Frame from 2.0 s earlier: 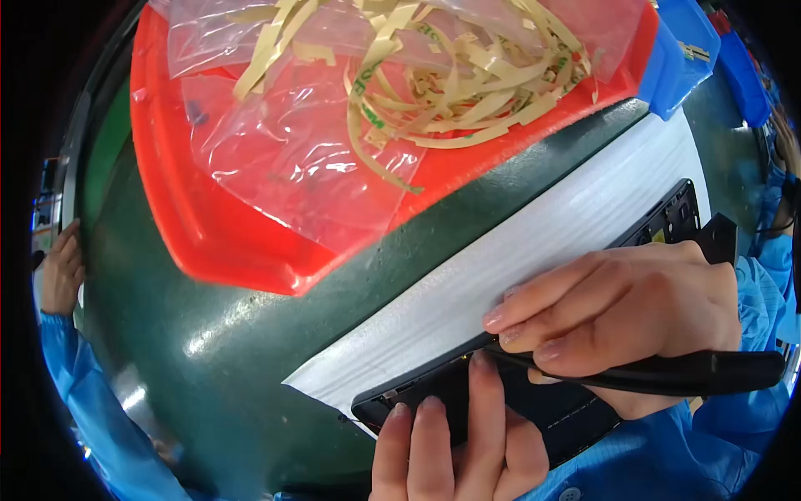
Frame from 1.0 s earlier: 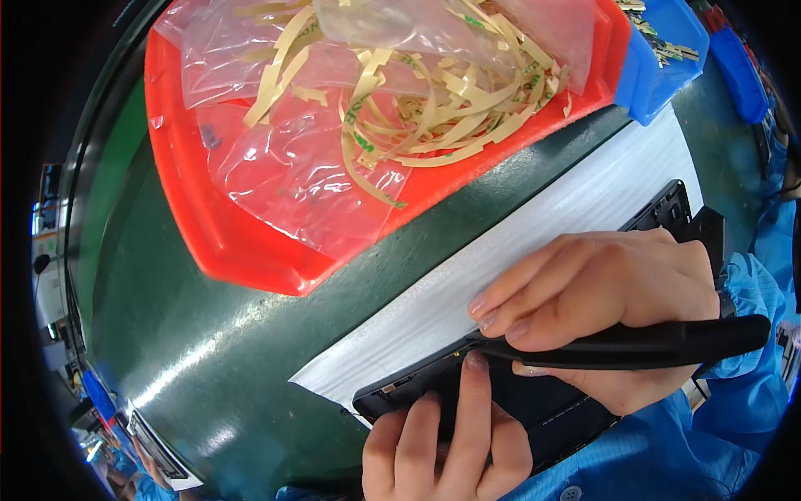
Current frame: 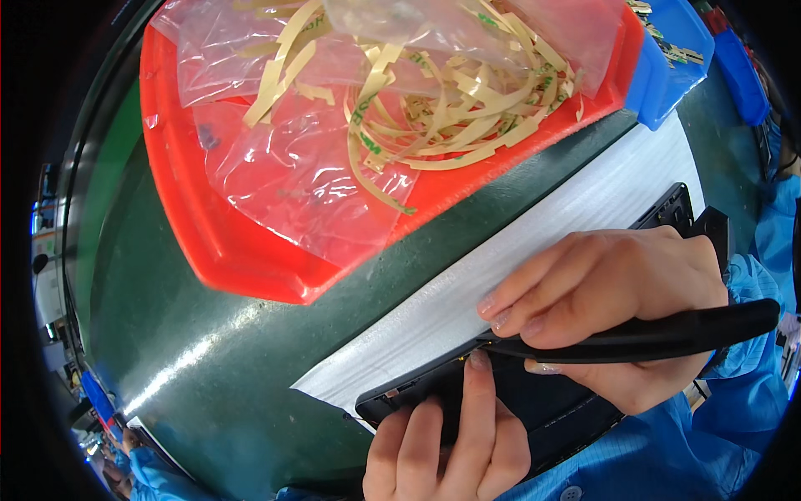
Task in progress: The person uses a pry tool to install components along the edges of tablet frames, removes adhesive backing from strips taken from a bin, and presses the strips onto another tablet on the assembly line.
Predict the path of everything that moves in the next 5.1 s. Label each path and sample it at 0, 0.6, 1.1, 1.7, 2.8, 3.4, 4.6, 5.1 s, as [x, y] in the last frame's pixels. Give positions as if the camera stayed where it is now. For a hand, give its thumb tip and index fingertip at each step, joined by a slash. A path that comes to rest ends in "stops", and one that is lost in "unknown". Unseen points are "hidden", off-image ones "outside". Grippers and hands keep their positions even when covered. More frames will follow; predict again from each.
black tweezers: [638, 339] [635, 351] [639, 355] [643, 380] [644, 359] [644, 361] [664, 335] [681, 300]
left hand: [482, 391]/[481, 414] [463, 395]/[472, 403] [472, 391]/[472, 418] [472, 393]/[474, 423] [473, 398]/[475, 427] [467, 397]/[477, 408] [473, 391]/[487, 405] [493, 392]/[504, 405]
right hand: [516, 355]/[537, 340] [515, 351]/[549, 354] [524, 351]/[555, 350] [523, 361]/[547, 360] [516, 364]/[555, 367] [527, 344]/[557, 362] [563, 342]/[604, 317] [580, 326]/[619, 297]

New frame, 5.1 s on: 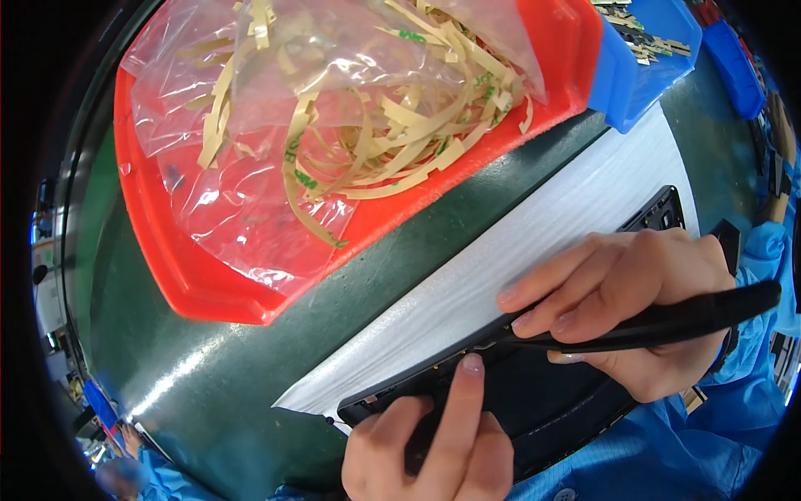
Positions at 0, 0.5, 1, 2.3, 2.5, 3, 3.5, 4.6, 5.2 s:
black tweezers: [648, 327] [612, 323] [640, 317] [636, 330] [636, 341] [639, 344] [640, 341] [639, 332] [653, 331]
left hand: [462, 406]/[469, 419] [457, 367]/[450, 379] [465, 355]/[462, 367] [462, 391]/[461, 395] [466, 392]/[476, 397] [496, 391]/[497, 412] [494, 395]/[497, 403] [497, 417]/[490, 443] [470, 401]/[478, 404]
right hand: [540, 350]/[577, 325] [531, 357]/[533, 337] [552, 347]/[557, 317] [528, 343]/[546, 320] [519, 348]/[556, 327] [522, 353]/[565, 328] [522, 348]/[564, 324] [535, 343]/[559, 322] [540, 338]/[571, 318]

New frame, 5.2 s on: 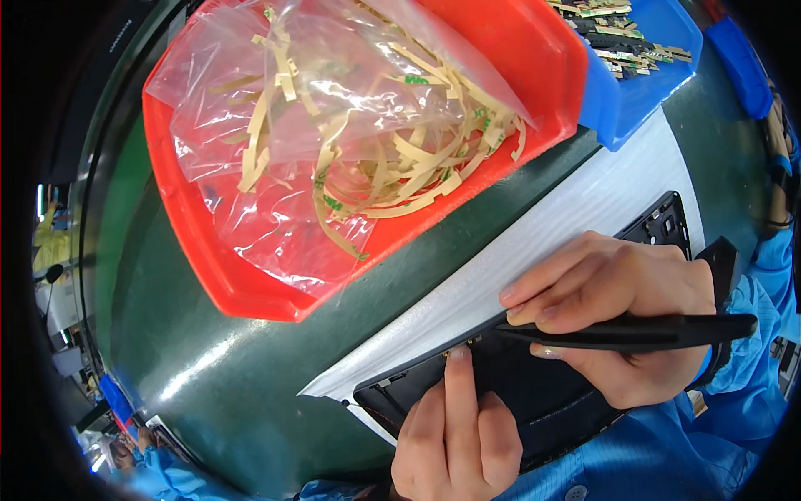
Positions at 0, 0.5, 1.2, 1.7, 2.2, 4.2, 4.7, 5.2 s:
black tweezers: [632, 333] [612, 326] [606, 409] [615, 397] [611, 327] [614, 315] stops
left hand: [470, 392]/[477, 394] [426, 420]/[440, 411] [429, 357]/[444, 354] [457, 349]/[474, 344] [463, 395]/[481, 380] [398, 375]/[392, 379] [407, 367]/[398, 380] [424, 352]/[425, 356]
right hand: [530, 336]/[553, 319] [526, 343]/[542, 324] [532, 381]/[534, 376] [542, 382]/[538, 365] [533, 346]/[538, 334] [542, 335]/[548, 316] [534, 333]/[546, 317] [537, 335]/[537, 316]

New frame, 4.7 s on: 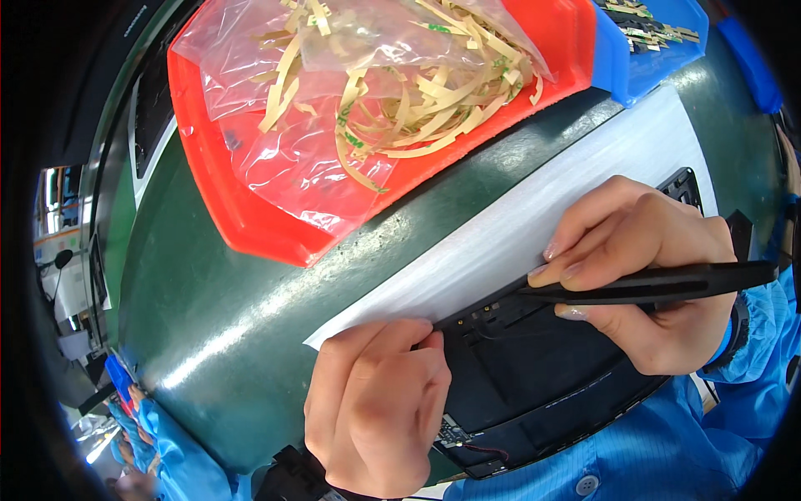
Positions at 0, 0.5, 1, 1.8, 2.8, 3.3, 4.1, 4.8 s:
black tweezers: [651, 284] [655, 285] [652, 284] [672, 232] [664, 294] [652, 296] [643, 297] [634, 305]
left hand: [423, 341]/[414, 350] [444, 324]/[449, 321] [470, 319]/[486, 304] [478, 311]/[496, 295] [410, 406]/[429, 412] [492, 371]/[502, 381] [473, 387]/[492, 381] [503, 357]/[507, 357]
right hand: [568, 304]/[583, 283] [570, 307]/[573, 282] [562, 306]/[567, 280] [591, 280]/[594, 246] [571, 318]/[573, 284] [556, 313]/[571, 282] [541, 309]/[554, 283] [536, 307]/[551, 282]

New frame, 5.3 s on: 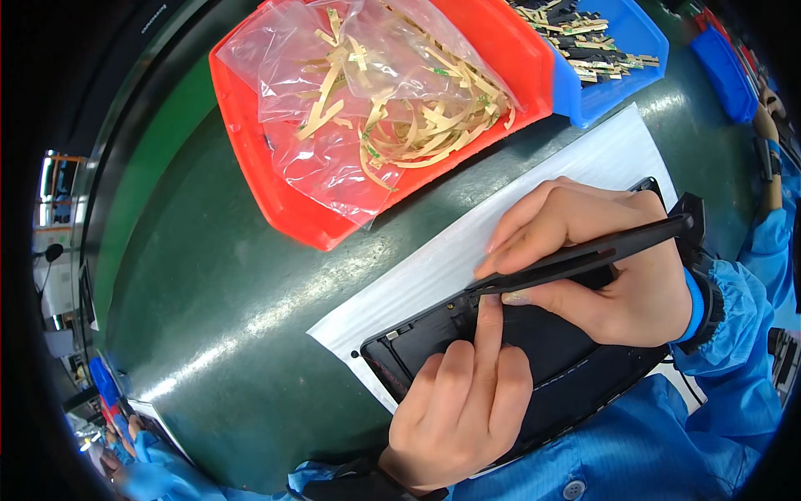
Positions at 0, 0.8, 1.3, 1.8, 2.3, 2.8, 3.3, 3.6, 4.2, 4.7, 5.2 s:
black tweezers: [586, 257] [595, 288] [579, 268] [595, 260] [726, 199] [657, 245] [688, 226] [701, 197] [502, 33] outside hidden
black tablet frame: [532, 328] [532, 328] [532, 328] [532, 328] [532, 328] [543, 377] [549, 450] [153, 93] [190, 57] hidden hidden
white foam sheet: [476, 250] [476, 250] [476, 250] [476, 250] [476, 250] [504, 248] [487, 234] hidden [242, 54] hidden hidden
left hand: [498, 346]/[490, 358] [495, 349]/[496, 347] [462, 361]/[462, 370] [456, 350]/[457, 352] [407, 445]/[363, 415] [433, 444]/[413, 395] [339, 484]/[253, 433] [116, 219]/[116, 204] [165, 106]/[175, 104] unknown
right hand: [511, 286]/[516, 269] [504, 300]/[512, 284] [503, 302]/[501, 282] [525, 304]/[517, 275] [719, 221]/[705, 226] [645, 273]/[650, 258] [673, 254]/[655, 237] [688, 220]/[665, 217] [528, 49]/[521, 42] [567, 13]/[552, 5] unknown

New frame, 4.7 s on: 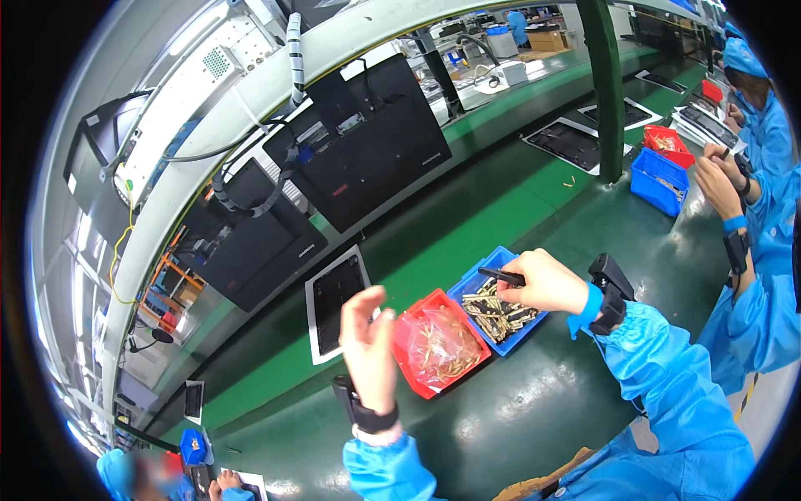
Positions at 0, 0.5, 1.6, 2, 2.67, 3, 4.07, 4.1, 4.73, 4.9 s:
black tweezers: [504, 277] [511, 286] [509, 400] [563, 348] [546, 361] [532, 393] [538, 382] [538, 382] [536, 389] [540, 396]
thin black adhesive-backed strip: hidden [491, 325] [461, 366] [455, 368] [462, 376] [456, 377] [457, 376] [458, 375] [457, 369] [459, 368]
left hand: [389, 314]/[379, 292] [443, 341]/[426, 312] [450, 376]/[439, 358] [432, 389]/[393, 373] [454, 385]/[436, 380] [459, 389]/[435, 394] [448, 382]/[427, 400] [449, 382]/[427, 398] [457, 379]/[435, 403] [453, 379]/[428, 402]
right hand: [506, 290]/[505, 283] [500, 321]/[498, 311] [486, 368]/[467, 360] [487, 368]/[476, 341] [481, 380]/[465, 368] [474, 383]/[458, 368] [474, 381]/[465, 373] [474, 382]/[465, 375] [474, 377]/[463, 366] [475, 371]/[459, 359]

